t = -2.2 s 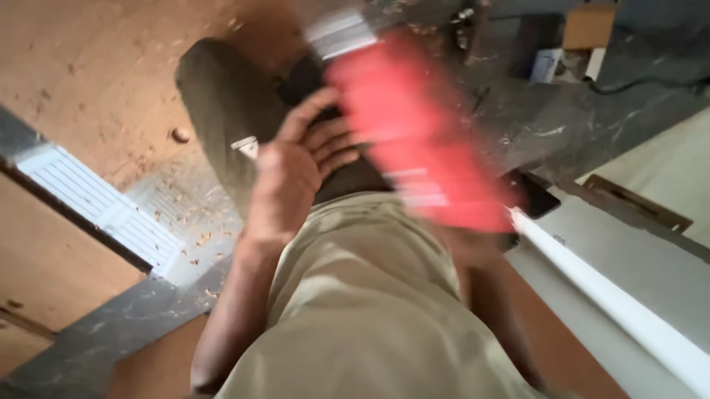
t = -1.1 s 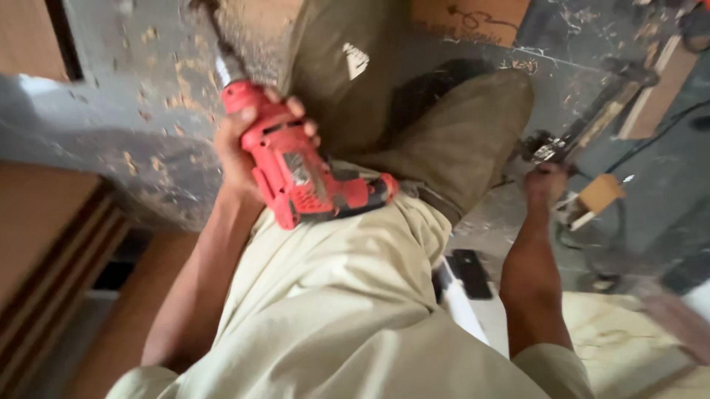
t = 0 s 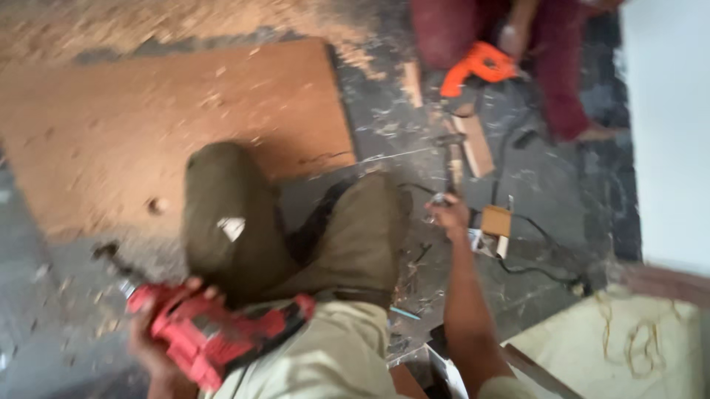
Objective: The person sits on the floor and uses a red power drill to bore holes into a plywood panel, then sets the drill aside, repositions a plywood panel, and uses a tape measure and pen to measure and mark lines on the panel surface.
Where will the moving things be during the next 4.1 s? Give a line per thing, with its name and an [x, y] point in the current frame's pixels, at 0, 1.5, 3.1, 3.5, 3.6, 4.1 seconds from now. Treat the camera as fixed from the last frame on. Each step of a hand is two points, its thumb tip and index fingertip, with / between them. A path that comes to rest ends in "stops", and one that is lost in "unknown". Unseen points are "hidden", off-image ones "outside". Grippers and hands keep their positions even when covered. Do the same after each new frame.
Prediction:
red power drill: [200, 330] [187, 348] [199, 353] [188, 353] [186, 352] [189, 347]
metal cabinet hinge: [437, 204] hidden hidden [171, 208] stops
left hand: [148, 304]/[184, 283] [147, 327]/[162, 309] [157, 333]/[174, 314] [154, 335]/[168, 316] [153, 334]/[170, 313] [154, 331]/[169, 311]

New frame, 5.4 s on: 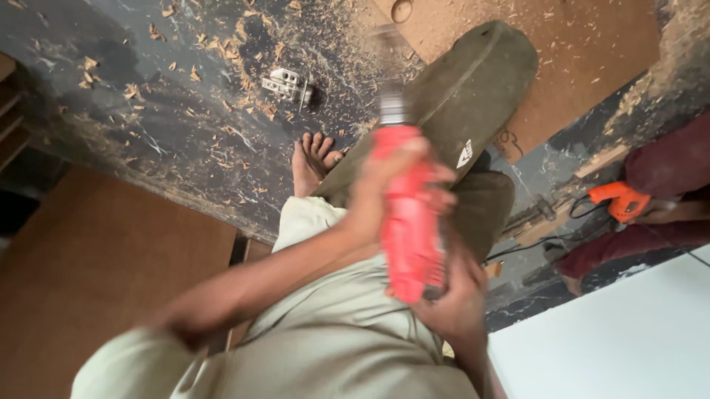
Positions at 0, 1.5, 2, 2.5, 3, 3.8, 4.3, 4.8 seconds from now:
red power drill: [408, 216] [478, 240] [483, 238] [496, 241] [516, 228] [480, 183] [479, 179] [489, 175]
left hand: [415, 142]/[425, 151] [461, 171]/[478, 191] [460, 170]/[477, 189] [472, 166]/[486, 185] [485, 173]/[483, 177] [480, 183]/[460, 171] [489, 178]/[465, 156] [496, 173]/[476, 159]
right hand: [393, 286]/[439, 229] [478, 269]/[494, 254] [489, 263]/[502, 247] [502, 285]/[511, 250] [524, 258]/[538, 225] [487, 222]/[504, 189] [482, 215]/[499, 182] [489, 211]/[504, 180]

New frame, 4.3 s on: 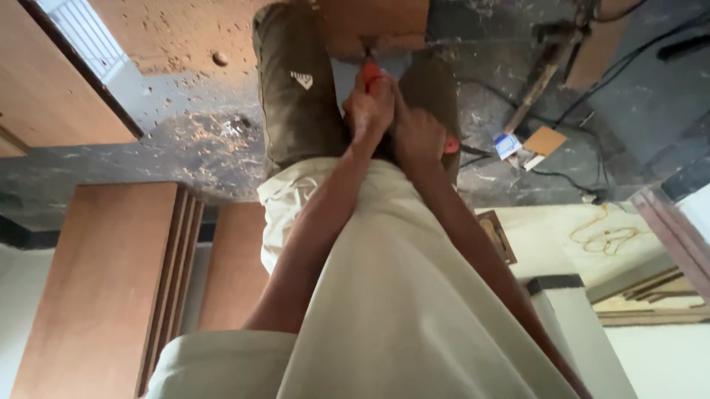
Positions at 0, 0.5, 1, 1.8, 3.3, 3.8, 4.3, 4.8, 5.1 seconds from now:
left hand: [388, 80]/[368, 72] [385, 74]/[373, 70] [384, 76]/[369, 80] [369, 77]/[362, 70] [372, 72]/[366, 64] [368, 67]/[363, 64] [369, 73]/[363, 67] [376, 73]/[359, 63] [373, 65]/[365, 57]
right hand: [398, 118]/[394, 79] [396, 114]/[394, 76] [398, 116]/[393, 78] [382, 114]/[385, 81] [388, 113]/[390, 87] [385, 108]/[385, 90] [383, 116]/[382, 91] [389, 119]/[390, 87] [391, 114]/[391, 97]

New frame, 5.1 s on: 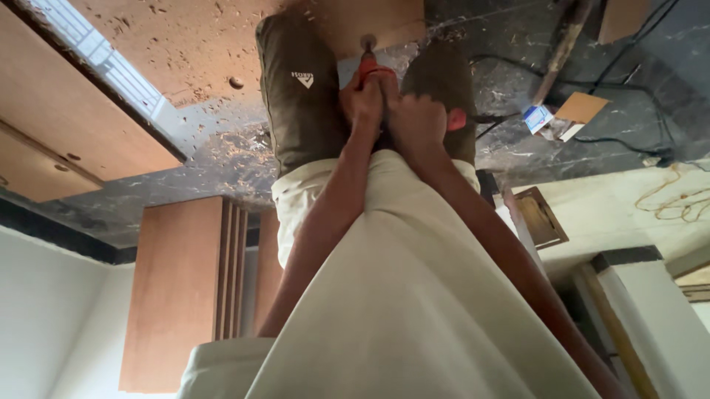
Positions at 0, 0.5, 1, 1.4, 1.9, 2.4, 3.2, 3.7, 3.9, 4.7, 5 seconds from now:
left hand: [373, 62]/[366, 54] [377, 65]/[365, 56] [379, 62]/[368, 56] [370, 58]/[371, 56] [369, 57]/[369, 56] [374, 61]/[372, 56] [370, 68]/[367, 63] [376, 67]/[368, 60] [381, 67]/[380, 63] [373, 69]/[366, 62] [381, 69]/[367, 61]
right hand: [398, 107]/[396, 90] [400, 106]/[391, 77] [399, 108]/[394, 82] [393, 96]/[388, 78] [392, 90]/[388, 75] [398, 100]/[393, 82] [396, 106]/[394, 90] [398, 104]/[393, 79] [406, 110]/[397, 82] [403, 105]/[398, 90] [408, 112]/[399, 83]

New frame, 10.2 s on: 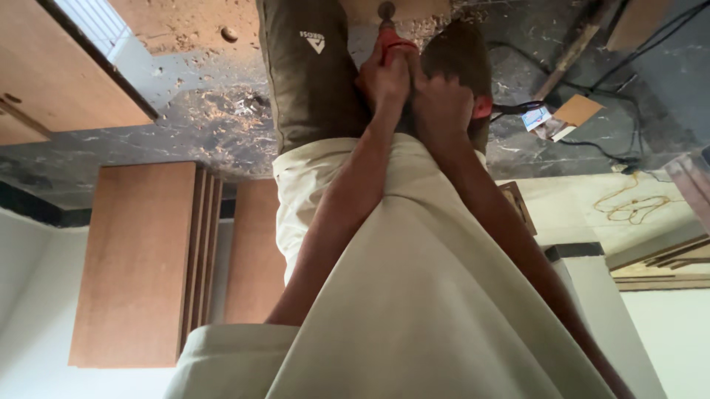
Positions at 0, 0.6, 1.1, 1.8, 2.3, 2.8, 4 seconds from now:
left hand: [398, 37]/[380, 27] [403, 46]/[387, 33] [394, 36]/[389, 27] [395, 37]/[392, 29] [384, 40]/[378, 33] [388, 38]/[380, 30] [402, 44]/[381, 32]
right hand: [422, 91]/[413, 52] [424, 91]/[415, 52] [421, 79]/[413, 46] [417, 83]/[410, 55] [410, 80]/[405, 56] [413, 85]/[404, 56] [417, 91]/[411, 54]

